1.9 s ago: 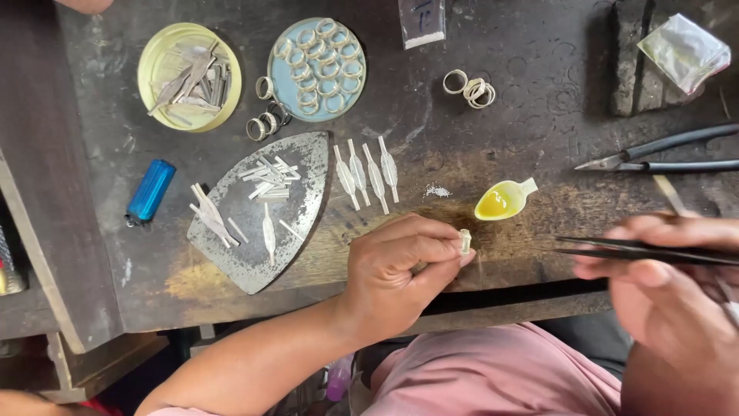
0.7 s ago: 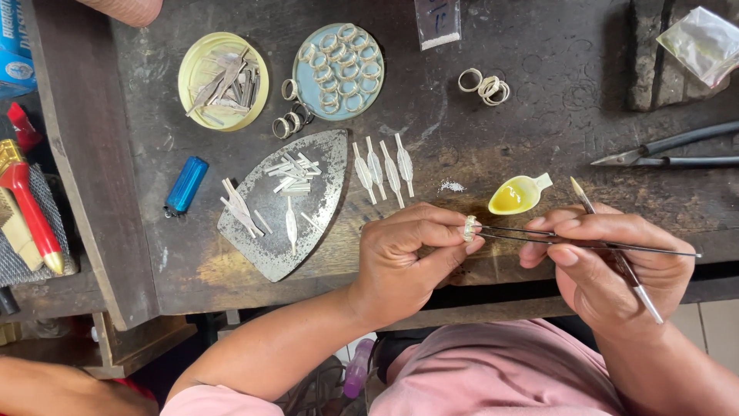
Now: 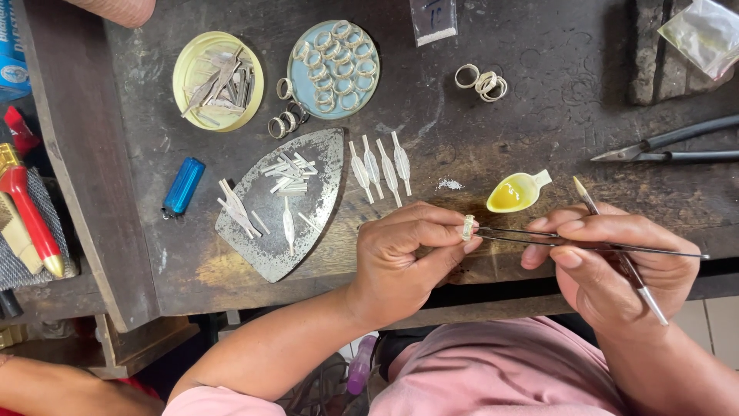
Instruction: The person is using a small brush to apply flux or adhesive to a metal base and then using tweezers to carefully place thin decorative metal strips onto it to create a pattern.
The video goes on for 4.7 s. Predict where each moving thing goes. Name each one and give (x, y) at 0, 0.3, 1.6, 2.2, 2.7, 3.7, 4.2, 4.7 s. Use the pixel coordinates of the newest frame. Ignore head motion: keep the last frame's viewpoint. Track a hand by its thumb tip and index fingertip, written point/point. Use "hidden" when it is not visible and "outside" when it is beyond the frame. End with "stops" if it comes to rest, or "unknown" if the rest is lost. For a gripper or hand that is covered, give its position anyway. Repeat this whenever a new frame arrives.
silver ring: (469, 228) (468, 227) (488, 244) (457, 207) (454, 204) (456, 203) (468, 218) (443, 114)
dark metal tweezers: (591, 243) (588, 244) (591, 221) (590, 209) (726, 196) (667, 182) (678, 182) (678, 182)
small thin brush: (620, 252) (618, 252) (617, 186) (608, 176) (738, 202) (726, 203) (711, 239) (655, 227)
left hand: (476, 240)/(464, 246) (476, 240)/(463, 246) (459, 245)/(462, 243) (441, 210)/(433, 216) (443, 218)/(440, 217) (449, 219)/(443, 219) (456, 223)/(456, 219) (433, 104)/(436, 112)
right hand: (562, 258)/(570, 234) (557, 257)/(564, 234) (628, 232)/(609, 208) (634, 224)/(611, 204) (679, 213)/(685, 157) (713, 198)/(689, 166) (667, 221)/(664, 198) (603, 236)/(601, 221)

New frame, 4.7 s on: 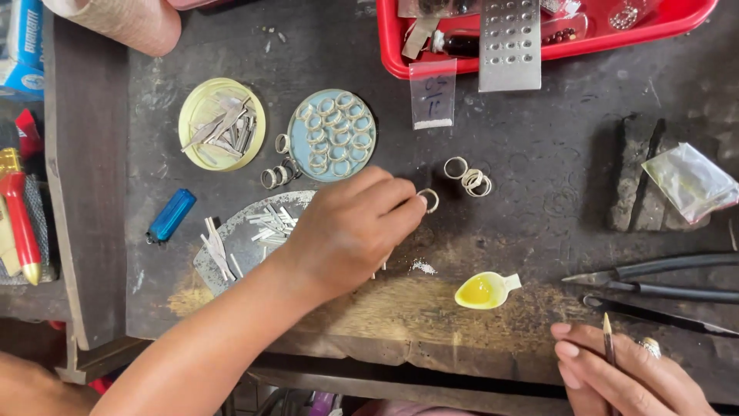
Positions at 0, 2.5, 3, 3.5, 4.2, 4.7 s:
silver ring: (427, 201) (448, 171) stops
small thin brush: (611, 364) hidden (633, 390) (699, 306) hidden hidden
leaf-shaped silver base: hidden (270, 277) (332, 360) (435, 331) (416, 308) (436, 315)
left hand: (411, 204)/(413, 212) (255, 317)/(248, 320) (301, 396)/(296, 394) (398, 368)/(385, 357) (409, 375)/(401, 350) (414, 379)/(404, 356)
right hand: (561, 358)/(561, 343) (656, 326)/(635, 297) (585, 352)/(583, 339) (660, 345)/(654, 322) (664, 338)/(657, 307) unknown

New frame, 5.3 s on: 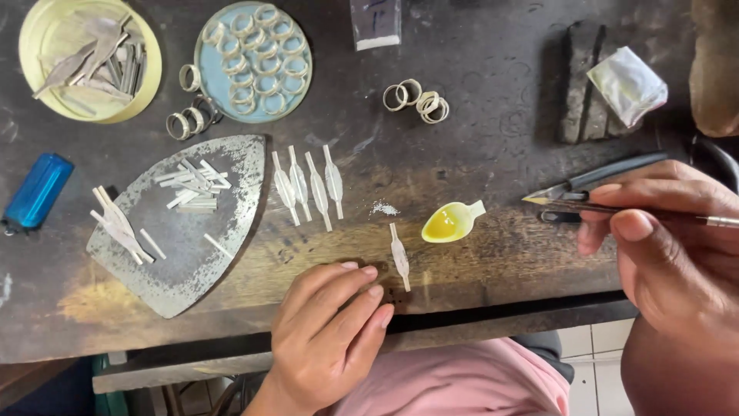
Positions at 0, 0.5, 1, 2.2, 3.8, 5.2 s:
dark metal tweezers: (566, 216) (566, 216) (566, 216) (566, 216) (640, 213) (647, 219)
small thin brush: (635, 211) hidden hidden (552, 176) (540, 152) (557, 225)
thin silver strip: (218, 246) (218, 246) (219, 253) (384, 262) (399, 251) (417, 279)
left hand: (388, 308)/(378, 297) (297, 327)/(293, 322) (212, 268)/(204, 266) (395, 271)/(399, 247) (394, 286)/(406, 230) (413, 305)/(425, 261)

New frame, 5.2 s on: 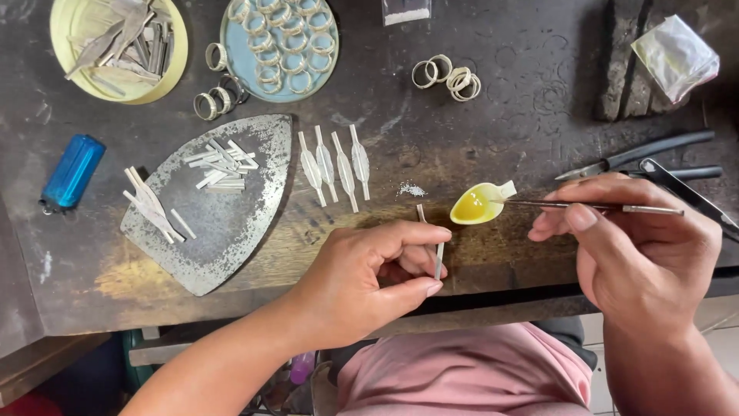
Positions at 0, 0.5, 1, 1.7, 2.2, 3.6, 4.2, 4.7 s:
small thin brush: (587, 206) (566, 200) (570, 199) (546, 226) (529, 225) (564, 199) (554, 233) (528, 230)
left hand: (436, 286)/(449, 241) (434, 284)/(448, 240) (435, 279)/(446, 237) (435, 277)/(441, 228) stops
right hand: (570, 205)/(566, 198) (543, 197)/(555, 194) (554, 199)/(559, 190) (551, 241)/(540, 221) (528, 236)/(522, 216) (566, 197)/(569, 192) (572, 247)/(570, 229) (540, 244)/(532, 223)

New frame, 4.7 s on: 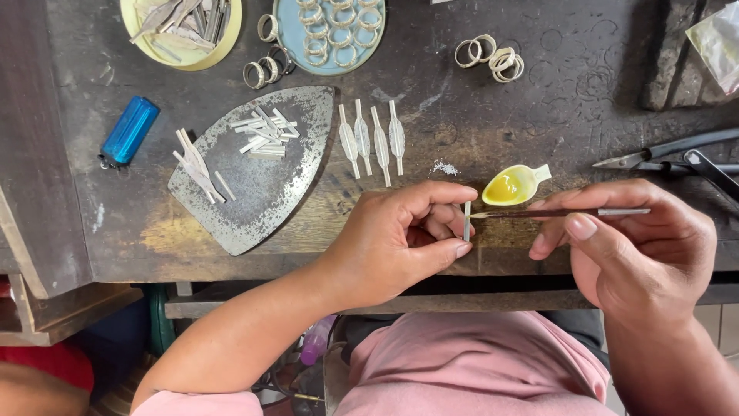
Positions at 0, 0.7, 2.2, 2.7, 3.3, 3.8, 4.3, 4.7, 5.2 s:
small thin brush: (560, 213) (563, 224) (569, 219) (564, 224) (565, 223) (613, 188) (604, 186) (569, 220) (564, 228)
right hand: (573, 223)/(566, 203) (579, 236)/(572, 214) (590, 229)/(586, 211) (581, 235)/(582, 214) (580, 236)/(583, 213) (620, 187)/(620, 180) (610, 185)/(614, 180) (584, 227)/(585, 212) (579, 236)/(578, 216)

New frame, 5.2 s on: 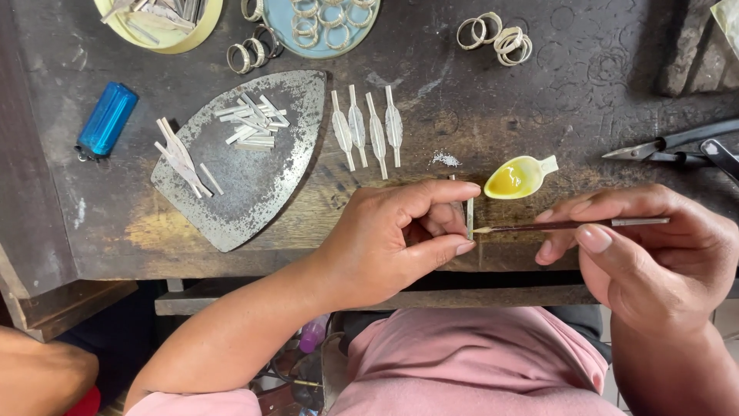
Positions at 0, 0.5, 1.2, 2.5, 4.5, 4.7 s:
dark metal tweezers: (723, 159) (723, 159) (723, 159) (723, 159) hidden (685, 252)
thin silver strip: (470, 218) (470, 217) (471, 220) (470, 226) (456, 211) (450, 201)
left hand: (467, 246)/(477, 194) (466, 245)/(476, 194) (468, 246)/(480, 195) (468, 253)/(478, 200) (451, 243)/(472, 194) (441, 219)/(472, 196)
right hand: (587, 235)/(586, 213) (588, 240)/(584, 215) (590, 227)/(592, 203) (589, 244)/(583, 228) unknown

